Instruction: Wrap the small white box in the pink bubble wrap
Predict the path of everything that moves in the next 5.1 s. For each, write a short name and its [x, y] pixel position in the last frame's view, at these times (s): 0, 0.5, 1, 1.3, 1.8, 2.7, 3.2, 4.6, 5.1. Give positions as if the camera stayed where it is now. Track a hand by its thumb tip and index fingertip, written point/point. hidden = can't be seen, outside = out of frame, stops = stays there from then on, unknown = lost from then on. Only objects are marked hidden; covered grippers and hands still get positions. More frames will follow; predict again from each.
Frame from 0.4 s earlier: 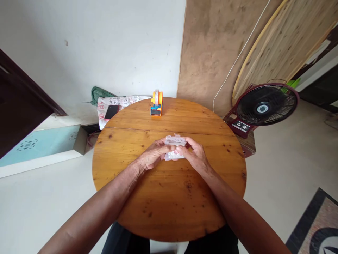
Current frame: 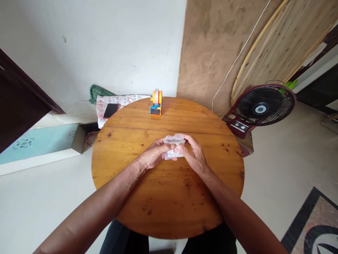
small white box in pink bubble wrap: [174, 147] [176, 151] [177, 155] [176, 154] [175, 154] [172, 147] stops
left hand: [177, 146]/[180, 140] [179, 151]/[183, 143] [182, 157]/[184, 147] [182, 155]/[182, 146] [179, 148]/[181, 145] [173, 140]/[177, 139] [174, 141]/[178, 133] [178, 147]/[176, 135] [173, 143]/[173, 131]
right hand: [179, 145]/[178, 137] [184, 145]/[183, 135] [185, 143]/[182, 144] [184, 143]/[180, 146] [183, 147]/[177, 147] [180, 156]/[174, 151] [177, 156]/[181, 131] [176, 153]/[177, 135] [178, 151]/[179, 134]

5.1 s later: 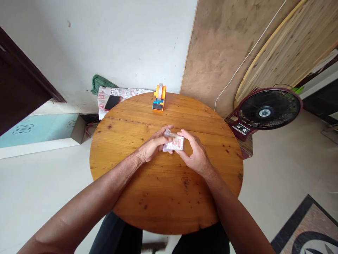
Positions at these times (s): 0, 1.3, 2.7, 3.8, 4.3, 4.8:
left hand: [174, 140]/[175, 127] [175, 133]/[176, 132] [173, 137]/[173, 128] [172, 136]/[169, 131] [174, 139]/[171, 135] [174, 140]/[172, 136]
right hand: [179, 148]/[181, 130] [177, 149]/[179, 131] [178, 149]/[179, 131] [176, 151]/[176, 133] [175, 152]/[176, 133] [174, 154]/[174, 135]

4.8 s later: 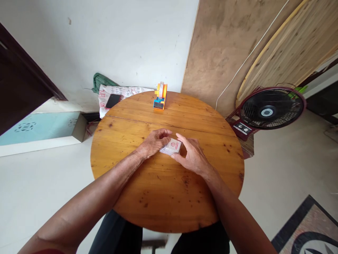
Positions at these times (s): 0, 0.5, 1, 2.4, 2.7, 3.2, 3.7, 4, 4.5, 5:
left hand: [175, 139]/[173, 135] [176, 144]/[175, 135] [176, 144]/[176, 137] [175, 147]/[177, 142] stops
right hand: [175, 153]/[175, 134] [178, 152]/[176, 133] [177, 152]/[175, 134] [180, 145]/[176, 148] stops

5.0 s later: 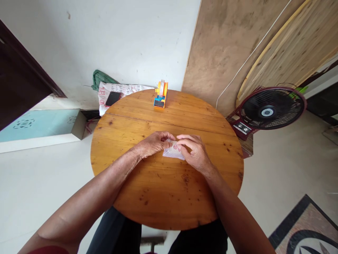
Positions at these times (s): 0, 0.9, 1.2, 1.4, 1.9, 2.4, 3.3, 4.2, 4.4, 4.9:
right hand: [180, 145]/[176, 147] [185, 144]/[179, 144] [189, 141]/[183, 141] [191, 140]/[186, 138] [179, 154]/[177, 135] [180, 152]/[178, 141] [183, 143]/[179, 145] stops

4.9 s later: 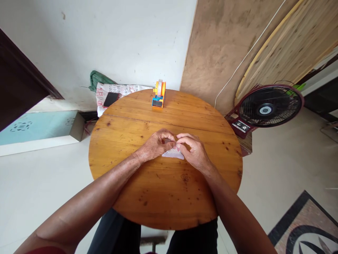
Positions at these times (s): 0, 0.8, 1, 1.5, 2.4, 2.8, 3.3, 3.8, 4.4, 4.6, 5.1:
left hand: [176, 144]/[176, 147] [176, 147]/[175, 144] [176, 147]/[175, 140] [174, 146]/[175, 138] [172, 145]/[173, 137] [171, 142]/[171, 137] [172, 142]/[171, 138] [171, 143]/[172, 139] [172, 143]/[171, 139] [174, 145]/[171, 140] [178, 148]/[173, 134]
right hand: [180, 144]/[177, 147] [179, 144]/[175, 147] [179, 144]/[175, 148] [178, 144]/[174, 147] [187, 141]/[183, 141] [189, 140]/[184, 141] [177, 149]/[176, 147] [177, 144]/[176, 147] [179, 143]/[177, 147] stops

